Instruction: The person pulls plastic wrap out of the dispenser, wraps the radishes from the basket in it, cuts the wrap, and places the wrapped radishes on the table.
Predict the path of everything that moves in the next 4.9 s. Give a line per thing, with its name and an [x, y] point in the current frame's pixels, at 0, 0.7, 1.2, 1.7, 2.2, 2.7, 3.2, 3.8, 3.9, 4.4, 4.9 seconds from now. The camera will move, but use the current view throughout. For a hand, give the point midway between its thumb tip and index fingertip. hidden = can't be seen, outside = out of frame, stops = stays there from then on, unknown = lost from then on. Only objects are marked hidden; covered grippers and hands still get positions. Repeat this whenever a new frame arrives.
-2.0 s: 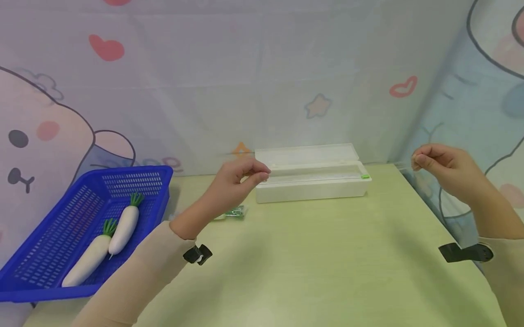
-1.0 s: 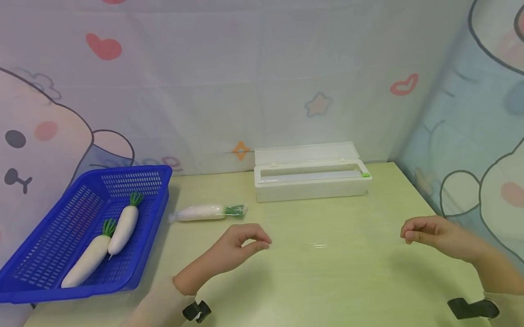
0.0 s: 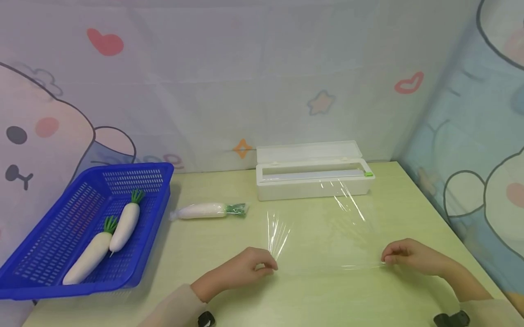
left hand: [272, 265] [271, 265] [272, 268] [268, 271] [243, 230] [192, 196] [149, 179] [129, 181] [127, 183] [129, 195] [132, 207]

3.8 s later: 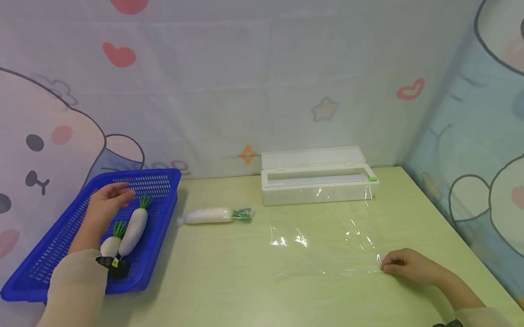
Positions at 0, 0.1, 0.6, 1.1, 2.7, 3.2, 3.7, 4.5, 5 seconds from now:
white radish with green leaves: [134, 229] [134, 229] [134, 229] [135, 230] [140, 227] [134, 210] [170, 202] [234, 188] [273, 198]
left hand: [138, 185] [137, 188] [138, 200] [140, 212] [141, 213] [139, 202] unknown

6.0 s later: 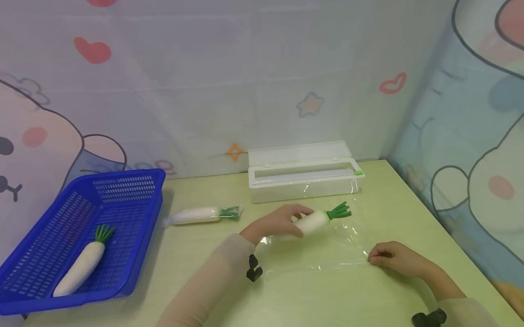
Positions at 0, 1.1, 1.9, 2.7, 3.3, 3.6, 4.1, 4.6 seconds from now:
white radish with green leaves: [309, 223] [317, 239] stops
clear plastic wrap sheet: [316, 233] [313, 226] [313, 225] [312, 226] [313, 225] [313, 225] [313, 224] [313, 220]
left hand: [304, 220] [311, 233] [306, 218] [271, 260] [265, 265] [265, 261] [264, 250] [265, 234]
right hand: [361, 255] [362, 255] [361, 255] [361, 255] [362, 254] [363, 250] [364, 236] [360, 220]

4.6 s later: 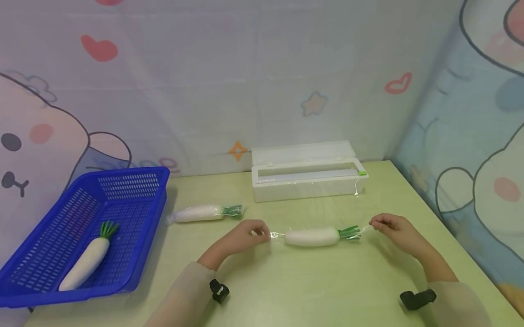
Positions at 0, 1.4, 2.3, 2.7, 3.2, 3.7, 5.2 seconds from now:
white radish with green leaves: [316, 237] [316, 237] [316, 237] [316, 237] [315, 236] [313, 230] [310, 217]
clear plastic wrap sheet: [315, 220] [313, 219] [313, 219] [314, 218] [313, 217] [311, 213] [310, 205]
left hand: [267, 233] [265, 232] [292, 229] [303, 241] [298, 238] [297, 231] [293, 216]
right hand: [363, 220] [352, 222] [353, 202] [326, 227] [322, 231] [320, 224] [316, 213]

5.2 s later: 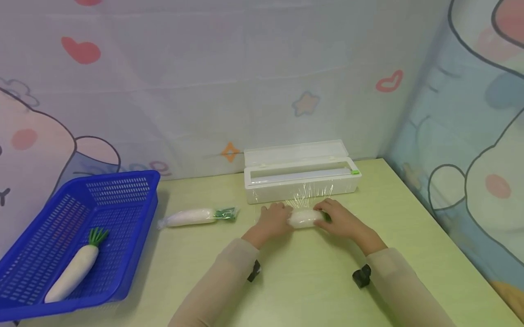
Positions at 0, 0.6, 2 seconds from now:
left hand: [287, 217] [285, 215] [317, 191]
right hand: [310, 213] [310, 209] [331, 185]

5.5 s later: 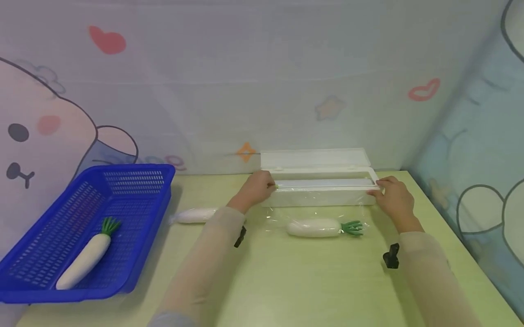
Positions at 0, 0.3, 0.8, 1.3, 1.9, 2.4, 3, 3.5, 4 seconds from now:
white radish with green leaves: [318, 228] [318, 228] [318, 228] [318, 228] [318, 228] [317, 227] [319, 230] [321, 240] [321, 241]
clear plastic wrap sheet: [318, 217] [318, 217] [318, 217] [318, 215] [319, 214] [321, 214] [322, 222] [326, 232] [327, 240]
left hand: [271, 189] [265, 188] [264, 186] [275, 188] [276, 190] [275, 189] [273, 196] [274, 210] [272, 228]
right hand: [364, 185] [363, 184] [363, 184] [358, 186] [361, 188] [366, 190] [368, 197] [376, 210] [383, 231]

